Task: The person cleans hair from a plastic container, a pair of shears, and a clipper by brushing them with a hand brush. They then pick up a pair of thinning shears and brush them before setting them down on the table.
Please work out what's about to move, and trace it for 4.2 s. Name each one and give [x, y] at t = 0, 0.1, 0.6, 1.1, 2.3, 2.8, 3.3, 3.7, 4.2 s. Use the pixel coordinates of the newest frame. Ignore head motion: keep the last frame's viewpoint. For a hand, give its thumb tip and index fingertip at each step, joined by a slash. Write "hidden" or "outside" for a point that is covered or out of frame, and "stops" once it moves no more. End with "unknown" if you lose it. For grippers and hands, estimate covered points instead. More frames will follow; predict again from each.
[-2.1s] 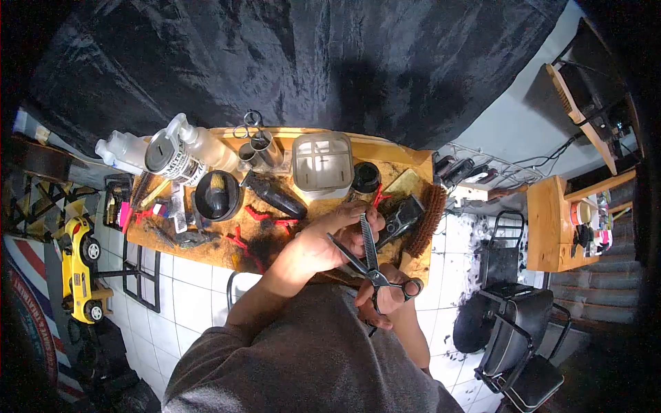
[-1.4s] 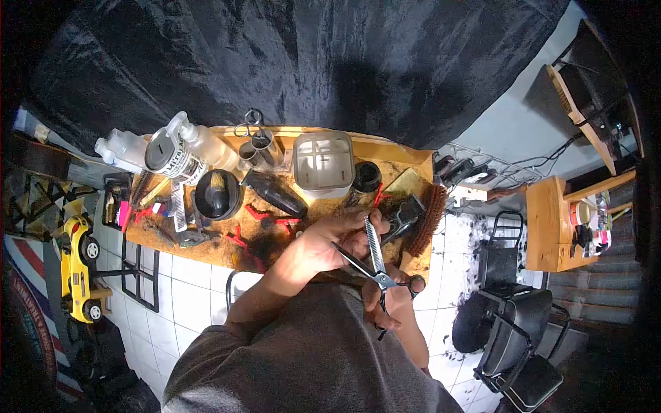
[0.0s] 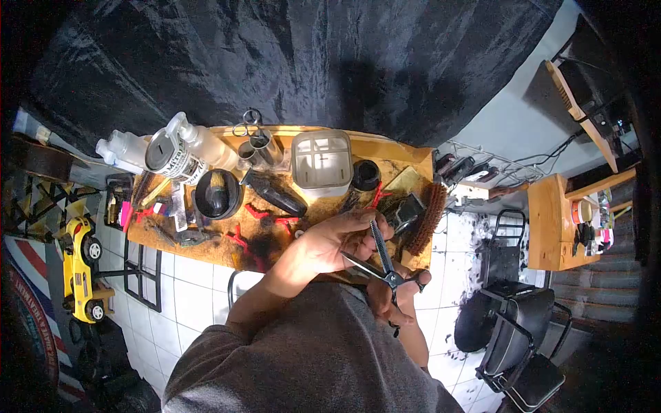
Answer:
black thinning shears: [393, 279] [395, 280] [395, 281] [392, 267] [368, 218] [371, 157] [345, 129] [343, 142] [339, 142]
left hand: [363, 216]/[375, 220] [365, 216]/[376, 220] [366, 223]/[382, 231] [351, 179]/[396, 201] [342, 216]/[359, 208] [348, 206]/[350, 206] [330, 195]/[333, 181] [329, 195]/[334, 181] [324, 214]/[325, 201]
right hand: [432, 274]/[382, 296] [430, 273]/[393, 282] [433, 271]/[388, 314] [409, 306]/[360, 287] [364, 248]/[377, 208] [379, 157]/[385, 153] [332, 124]/[346, 124] [334, 142]/[344, 122] [354, 169]/[360, 145]

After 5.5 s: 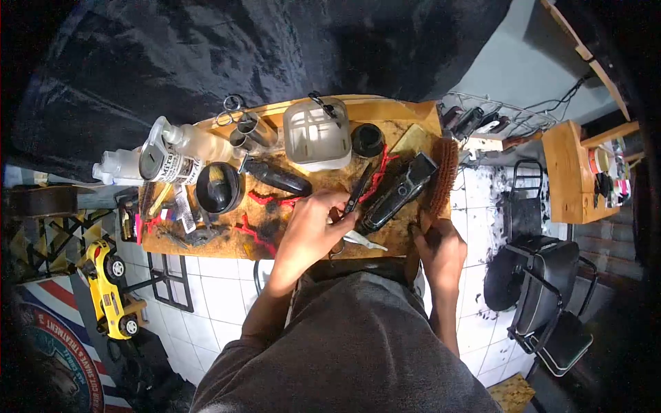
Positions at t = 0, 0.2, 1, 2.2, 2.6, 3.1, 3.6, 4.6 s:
black straight-blade shears: [349, 206] [359, 207] [410, 197] [404, 197] [417, 216] [428, 219] [411, 219] [402, 229]
wooden hand brush: [440, 191] [450, 190] [399, 247] [407, 271] [474, 178] [488, 177] [484, 172] [440, 196]
left hand: [351, 216]/[347, 204] [367, 221]/[367, 206] [407, 202]/[420, 188] [387, 174]/[423, 177] [395, 180]/[433, 190] [419, 201]/[433, 196] [409, 198]/[423, 184] [407, 206]/[409, 206]
right hand: [420, 233]/[437, 224] [432, 232]/[442, 226] [427, 281]/[432, 254] [429, 283]/[442, 253] [466, 226]/[480, 215] [483, 215]/[495, 209] [479, 215]/[491, 206] [451, 235]/[463, 214]

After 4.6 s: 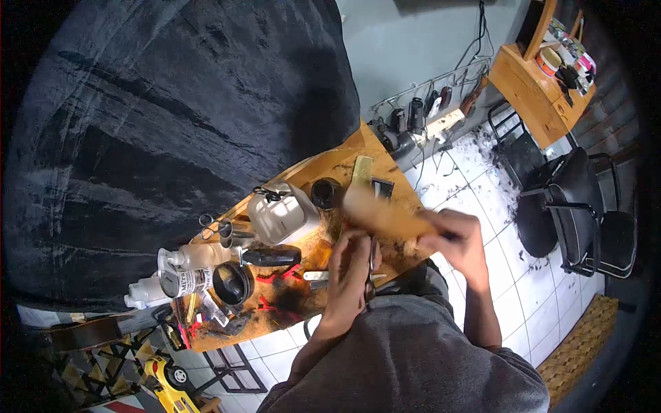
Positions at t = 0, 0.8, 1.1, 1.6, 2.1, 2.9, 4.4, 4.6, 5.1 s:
black straight-blade shears: [372, 260] [366, 247] [376, 243] [372, 240] [384, 247] [361, 216] [340, 214] [342, 218] [366, 225]
wooden hand brush: [389, 217] [390, 205] [413, 194] [413, 180] [426, 164] [404, 210] [418, 187] [381, 202] [425, 180]
left hand: [365, 240]/[370, 238] [368, 267]/[382, 209] [371, 255]/[389, 218] [359, 238]/[388, 238] [372, 239]/[394, 231] [358, 219]/[360, 208] [324, 221]/[309, 212] [344, 220]/[332, 210] [350, 218]/[350, 202]
right hand: [422, 241]/[426, 216] [416, 241]/[428, 215] [435, 230]/[442, 211] [433, 218]/[442, 200] [441, 204]/[453, 185] [417, 260]/[418, 229] [422, 227]/[429, 195] [411, 244]/[416, 202] [412, 227]/[418, 210]

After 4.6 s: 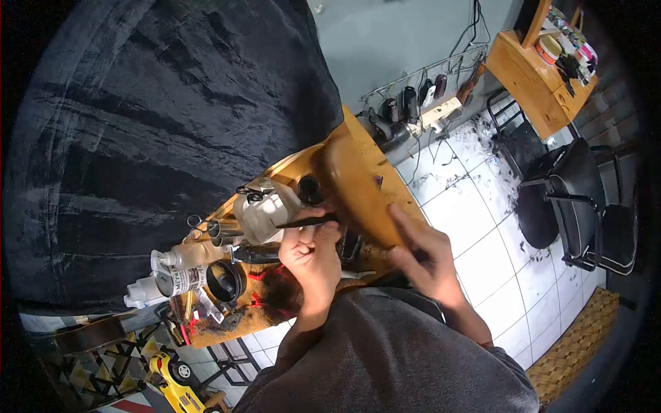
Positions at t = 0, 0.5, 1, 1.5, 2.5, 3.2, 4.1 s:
black straight-blade shears: [322, 219] [349, 225] [347, 235] [368, 224] [350, 215] [373, 230] [359, 220]
wooden hand brush: [364, 201] [412, 176] [378, 214] [401, 163] [366, 242] [396, 193] [452, 180]
left hand: [324, 220]/[312, 211] [332, 218]/[332, 201] [343, 240]/[344, 197] [367, 240]/[375, 211] [319, 228]/[358, 197] [365, 238]/[376, 222] [364, 235]/[368, 222]
right hand: [395, 245]/[400, 200] [398, 227]/[405, 207] [388, 260]/[397, 221] [414, 201]/[428, 179] [394, 264]/[398, 235] [416, 228]/[421, 204] [425, 227]/[422, 218]

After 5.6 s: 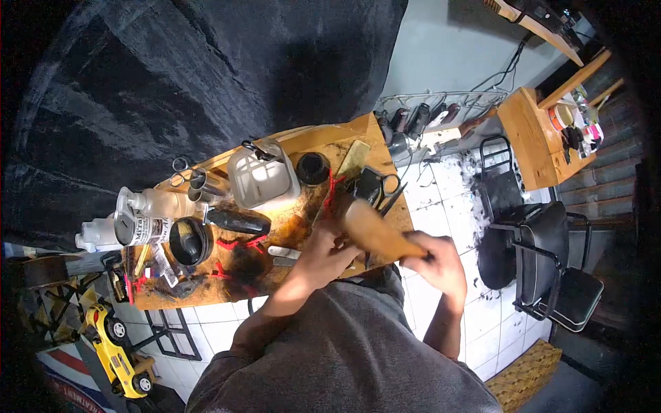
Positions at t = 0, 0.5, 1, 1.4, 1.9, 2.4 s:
black straight-blade shears: [376, 212] [373, 213] [365, 216] [356, 213] [350, 211] [346, 203]
wooden hand brush: [380, 233] [380, 234] [402, 204] [426, 185] [388, 220] [375, 248]
left hand: [368, 241]/[374, 226] [369, 242]/[377, 224] [365, 235]/[372, 219] [343, 203]/[362, 202] [316, 188]/[359, 196] [307, 182]/[354, 192]
right hand: [404, 259]/[408, 236] [404, 257]/[407, 234] [420, 239]/[419, 223] [430, 223]/[430, 208] [413, 256]/[411, 238] [401, 272]/[399, 251]

